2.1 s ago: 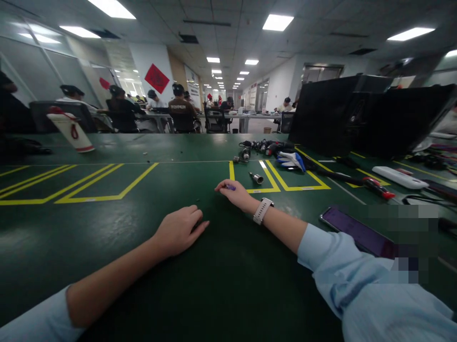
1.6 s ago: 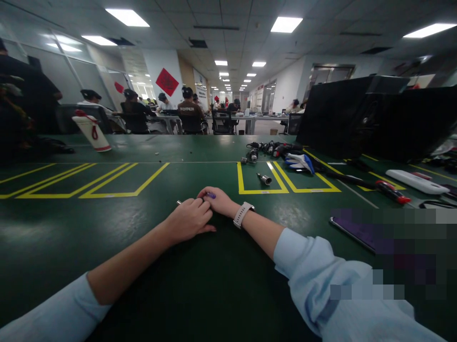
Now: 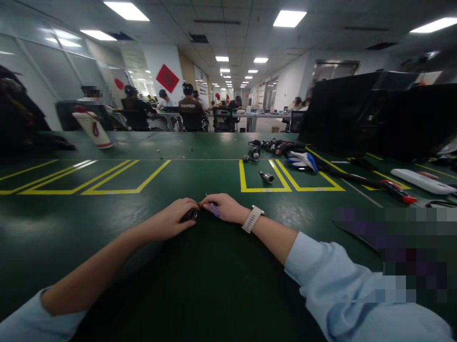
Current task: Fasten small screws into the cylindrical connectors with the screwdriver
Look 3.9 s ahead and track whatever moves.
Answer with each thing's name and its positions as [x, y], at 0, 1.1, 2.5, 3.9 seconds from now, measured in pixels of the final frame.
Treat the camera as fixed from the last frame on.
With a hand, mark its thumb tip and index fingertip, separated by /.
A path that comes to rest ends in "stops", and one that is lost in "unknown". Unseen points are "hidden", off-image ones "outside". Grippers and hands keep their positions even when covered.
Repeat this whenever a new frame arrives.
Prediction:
purple-handled screwdriver: [213, 208] [240, 194] [220, 222] [209, 232]
left hand: [194, 222]/[200, 213] [195, 215]/[197, 201] [199, 215]/[198, 202] [198, 215]/[199, 204]
right hand: [202, 206]/[199, 209] [229, 191]/[226, 204] [206, 220]/[203, 220] [200, 230]/[195, 230]

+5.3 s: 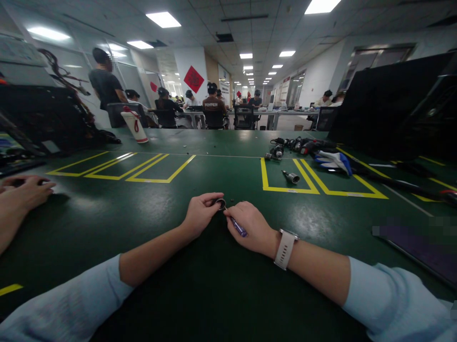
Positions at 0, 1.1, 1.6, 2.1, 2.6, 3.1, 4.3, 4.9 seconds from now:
purple-handled screwdriver: [236, 225] [235, 226] [237, 223] [238, 224] [244, 209] [266, 193] [264, 177] [263, 187]
cylindrical metal connector: [221, 204] [220, 204] [220, 203] [220, 203] [221, 202] [222, 200] [231, 198] [228, 197]
left hand: [224, 204]/[224, 195] [223, 204]/[224, 195] [223, 203]/[223, 194] [222, 202]/[223, 193] [226, 208]/[227, 194] [227, 208]/[226, 193] [238, 204]/[235, 190] [234, 203]/[231, 188]
right hand: [228, 222]/[223, 220] [227, 221]/[223, 218] [229, 219]/[222, 216] [228, 220]/[222, 216] [232, 209]/[226, 209] [258, 191]/[257, 195] [258, 183]/[256, 189] [249, 190]/[247, 193]

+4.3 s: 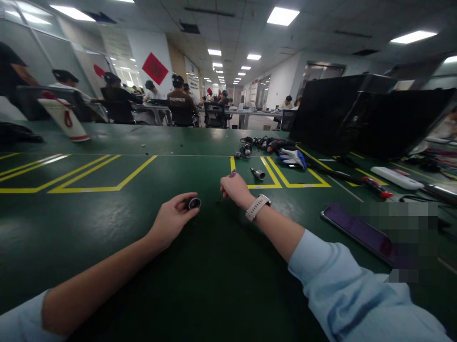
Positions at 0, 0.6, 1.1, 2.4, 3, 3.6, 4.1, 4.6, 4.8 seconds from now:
purple-handled screwdriver: [229, 179] [228, 189] [216, 210] [213, 218] [239, 237] [230, 264] [238, 225] [219, 219] [218, 219]
cylindrical metal connector: [193, 203] [190, 203] [188, 205] [184, 216] [196, 229] [193, 236] [184, 222] [183, 216] [184, 217]
left hand: [201, 209]/[199, 195] [197, 209]/[194, 192] [193, 211]/[192, 195] [191, 220]/[192, 205] [201, 243]/[202, 216] [197, 240]/[200, 229] [190, 224]/[191, 213] [189, 216]/[188, 207] [190, 216]/[188, 207]
right hand: [224, 184]/[222, 191] [214, 193]/[212, 197] [198, 209]/[200, 207] [192, 218]/[189, 224] [213, 232]/[202, 236] [209, 252]/[188, 252] [215, 226]/[206, 230] [203, 222]/[195, 226] [202, 223]/[193, 229]

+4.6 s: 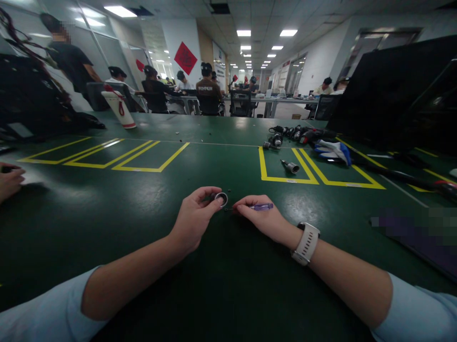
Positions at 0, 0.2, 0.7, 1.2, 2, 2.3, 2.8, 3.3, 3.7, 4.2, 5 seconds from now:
purple-handled screwdriver: [255, 207] [253, 206] [274, 220] [302, 257] [290, 289] [306, 281] [252, 186] [246, 179] [275, 197] [325, 287] [302, 298]
cylindrical metal connector: [220, 199] [221, 200] [229, 205] [246, 225] [244, 231] [243, 234] [247, 249] [247, 249] [246, 238] stops
left hand: [226, 200]/[224, 191] [227, 200]/[224, 191] [233, 211]/[232, 195] [248, 232]/[251, 214] [247, 232]/[252, 219] [248, 233]/[255, 223] [249, 248]/[262, 238] [246, 252]/[261, 238] [247, 243]/[253, 225] [250, 241]/[253, 222] [252, 242]/[259, 227]
right hand: [238, 208]/[230, 211] [237, 208]/[229, 213] [250, 224]/[245, 228] [269, 237]/[253, 234] [260, 261]/[243, 256] [269, 248]/[253, 249] [238, 186]/[234, 188] [236, 186]/[233, 191] [255, 198]/[251, 201] [284, 256]/[269, 261] [268, 259]/[252, 260]

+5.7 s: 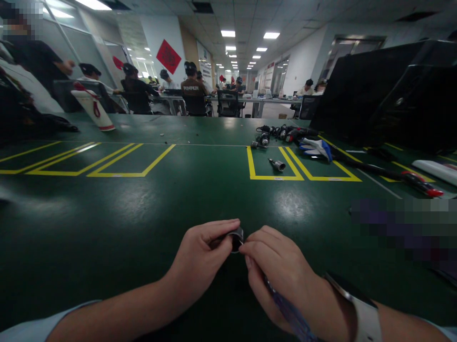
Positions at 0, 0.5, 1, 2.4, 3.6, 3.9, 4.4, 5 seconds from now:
purple-handled screwdriver: [280, 302] [273, 216] [249, 177] [245, 192] [239, 185] [238, 188] [243, 187] [237, 185]
cylindrical metal connector: [236, 238] [212, 186] [209, 170] [217, 187] stops
left hand: [235, 238]/[246, 224] [214, 187]/[218, 178] [220, 175]/[213, 167] [224, 189]/[221, 191] stops
right hand: [251, 266]/[241, 274] [246, 209]/[243, 206] [251, 168]/[240, 174] [233, 188]/[230, 195] [239, 182]/[238, 186] [236, 185]/[234, 190] [235, 185]/[233, 190] [237, 182]/[235, 187]

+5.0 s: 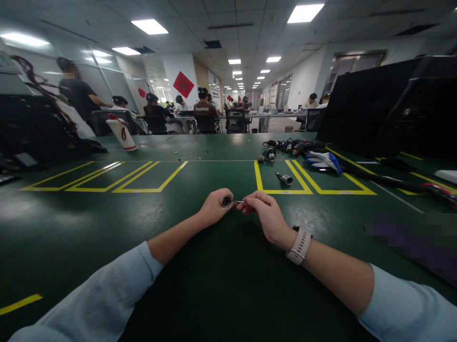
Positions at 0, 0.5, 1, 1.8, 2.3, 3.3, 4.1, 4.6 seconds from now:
purple-handled screwdriver: [246, 201] [247, 203] [246, 203] [246, 199] [255, 204] [248, 203] stops
left hand: [235, 203]/[231, 205] [234, 203]/[231, 205] [234, 205]/[231, 206] [236, 204]/[231, 199] [240, 207]/[235, 203] stops

